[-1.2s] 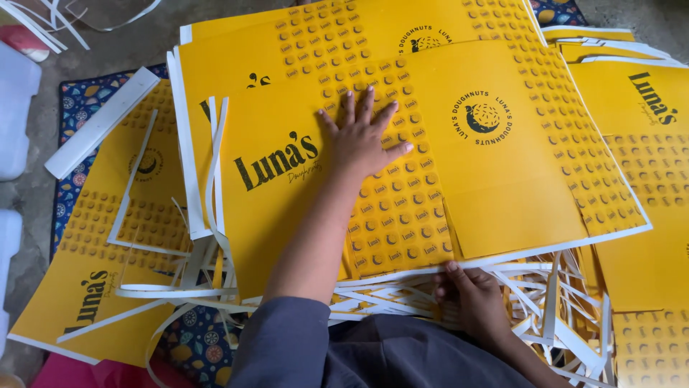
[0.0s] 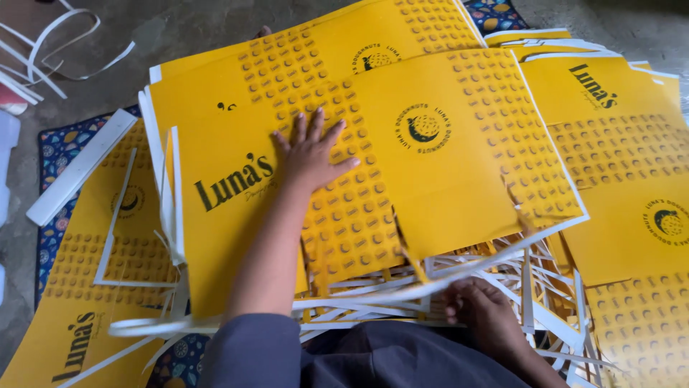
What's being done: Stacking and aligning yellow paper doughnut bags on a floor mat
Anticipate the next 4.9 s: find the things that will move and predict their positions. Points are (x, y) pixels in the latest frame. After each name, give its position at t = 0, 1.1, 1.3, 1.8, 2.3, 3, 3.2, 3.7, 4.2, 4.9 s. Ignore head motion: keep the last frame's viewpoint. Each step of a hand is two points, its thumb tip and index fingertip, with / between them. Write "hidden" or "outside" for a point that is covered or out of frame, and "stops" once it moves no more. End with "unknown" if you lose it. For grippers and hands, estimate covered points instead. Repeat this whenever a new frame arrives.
yellow Luna's doughnut bag sheet: (366, 185) (304, 190) (295, 188) (288, 185) (293, 182) (289, 184) (290, 181) (286, 184) (288, 180) (286, 185)
white paper trim strip: (474, 269) (438, 309) (422, 296) (412, 307) (409, 324) (452, 332) (469, 313) (490, 288) (490, 277) (504, 269)
left hand: (358, 158)/(343, 118) (396, 151)/(369, 113) (386, 157)/(364, 116) (372, 162)/(355, 121) (372, 167)/(359, 123) (371, 169)/(357, 127) stops
right hand: (462, 285)/(454, 290) (461, 298)/(450, 311) (482, 293)/(457, 299) (486, 300)/(479, 313) (486, 314)/(481, 338) (469, 261)/(474, 281) (467, 265)/(475, 288) (476, 207)/(465, 221) (472, 211)/(474, 228) (489, 218)/(486, 231)

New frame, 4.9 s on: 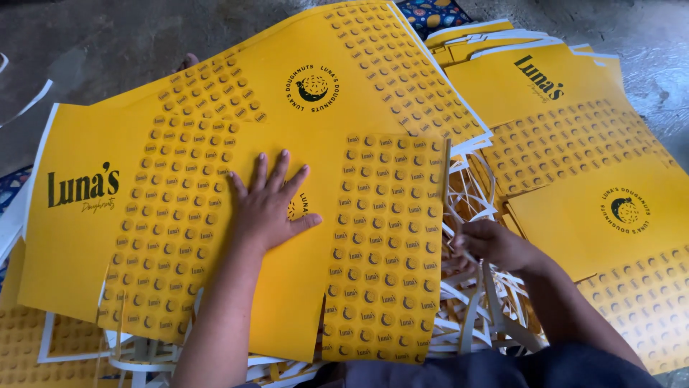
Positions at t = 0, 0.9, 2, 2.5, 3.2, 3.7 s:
yellow Luna's doughnut bag sheet: (231, 235) (232, 235) (233, 239) (284, 214) (618, 191) (646, 200)
white paper trim strip: (474, 291) (489, 276) (494, 303) hidden hidden hidden
left hand: (322, 214)/(305, 167) (323, 216)/(306, 168) (326, 212)/(307, 164) (363, 174)/(347, 132) (485, 237)/(497, 205) (480, 236)/(491, 202)
right hand: (452, 242)/(451, 255) (456, 178)/(449, 193) (497, 183)/(497, 165) (482, 252)/(478, 260) (666, 374)/(651, 367) (665, 358)/outside

